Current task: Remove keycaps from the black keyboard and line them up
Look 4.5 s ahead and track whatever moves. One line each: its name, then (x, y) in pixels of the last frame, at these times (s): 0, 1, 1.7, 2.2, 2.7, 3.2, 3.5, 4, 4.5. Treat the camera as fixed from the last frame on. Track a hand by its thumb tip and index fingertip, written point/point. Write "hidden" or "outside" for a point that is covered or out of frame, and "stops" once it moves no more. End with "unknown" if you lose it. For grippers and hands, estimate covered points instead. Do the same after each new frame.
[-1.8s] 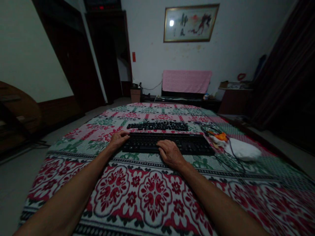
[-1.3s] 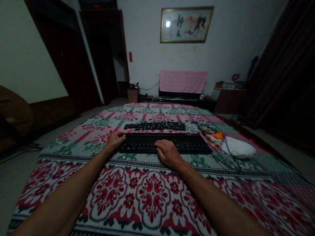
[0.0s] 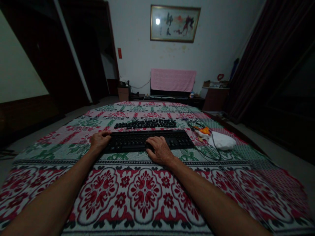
right hand: (149, 150)/(146, 142) (149, 149)/(146, 142) (149, 149)/(144, 143) (153, 144)/(150, 141) (173, 132)/(170, 132) (171, 134)/(172, 139) (171, 134)/(171, 140) (164, 137)/(163, 139) (159, 142)/(158, 143)

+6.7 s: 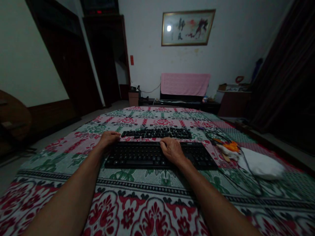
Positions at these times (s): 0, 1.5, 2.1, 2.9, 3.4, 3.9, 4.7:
black keycap: hidden hidden hidden hidden hidden (130, 135) (114, 147)
left hand: (121, 138)/(121, 136) (122, 132)/(121, 130) (129, 133)/(130, 132) (136, 138)/(137, 137) (137, 138)/(138, 137) (129, 138)/(130, 136) (112, 151)/(115, 150)
right hand: (162, 142)/(161, 144) (164, 141)/(164, 146) (163, 141)/(164, 147) (164, 141)/(164, 146) (164, 141)/(164, 146) (163, 141)/(163, 146) (147, 154)/(144, 154)

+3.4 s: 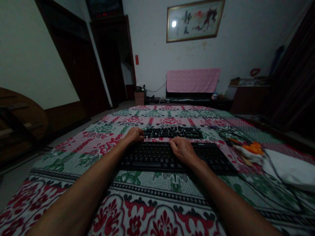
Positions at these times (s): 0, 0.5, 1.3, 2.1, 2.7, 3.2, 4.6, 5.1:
black keycap: hidden (136, 135) (119, 148) (122, 151) stops
left hand: (143, 138)/(144, 137) (135, 138)/(136, 136) (118, 151)/(120, 150) (120, 154)/(123, 153) (116, 154)/(118, 154) (117, 153)/(119, 153) (118, 155)/(121, 152) (117, 156)/(121, 153)
right hand: (172, 141)/(172, 147) (171, 142)/(172, 147) (153, 156)/(150, 156) (154, 155)/(151, 156) (153, 155)/(151, 156) (153, 155)/(151, 156) (154, 156)/(151, 156) (129, 154)/(120, 152)

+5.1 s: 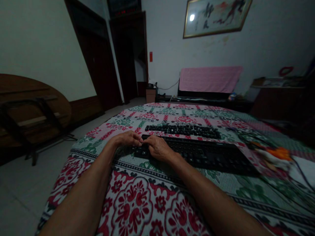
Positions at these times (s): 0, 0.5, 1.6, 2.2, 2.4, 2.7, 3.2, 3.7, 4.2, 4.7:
left hand: (141, 146)/(143, 144) (142, 146)/(144, 145) (143, 144)/(142, 145) (143, 145)/(142, 144) (143, 145)/(142, 144) (142, 141)/(141, 141) (143, 137)/(143, 134) (144, 138)/(145, 136) (145, 136)/(145, 135) (146, 136)/(146, 135)
right hand: (151, 145)/(143, 143) (150, 148)/(143, 145) (148, 152)/(145, 149) (148, 151)/(145, 149) (148, 152)/(145, 149) (148, 151)/(144, 147) (168, 139)/(165, 139) (169, 139)/(165, 137) stops

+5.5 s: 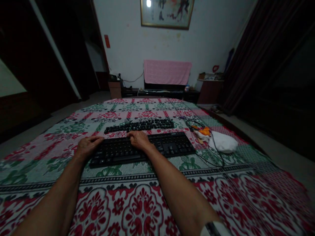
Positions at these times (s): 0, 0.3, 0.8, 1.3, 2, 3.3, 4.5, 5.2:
right hand: (132, 137)/(127, 135) (130, 137)/(126, 137) (133, 137)/(127, 135) (137, 136)/(130, 136) (130, 130)/(129, 127) (129, 133)/(127, 130) (129, 139)/(123, 137) (129, 137)/(124, 133)

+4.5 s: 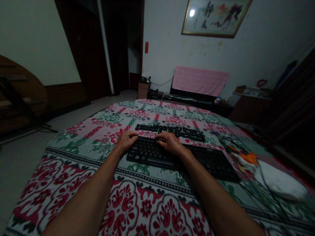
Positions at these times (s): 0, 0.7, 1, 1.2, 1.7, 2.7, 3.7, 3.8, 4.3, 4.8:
black keycap: (157, 139) (157, 138) (157, 138) (156, 139) (155, 140) (139, 148) stops
left hand: (137, 137)/(138, 135) (137, 137)/(139, 135) (137, 137)/(138, 135) (137, 137)/(138, 135) (137, 137)/(138, 135) (136, 137)/(138, 135) (136, 137)/(139, 135) (136, 137)/(139, 135) (137, 138)/(139, 135) (138, 149)/(145, 138)
right hand: (160, 142)/(155, 138) (160, 141)/(155, 135) (160, 142)/(154, 137) (160, 142)/(154, 138) (159, 142)/(154, 137) (143, 149)/(138, 149) stops

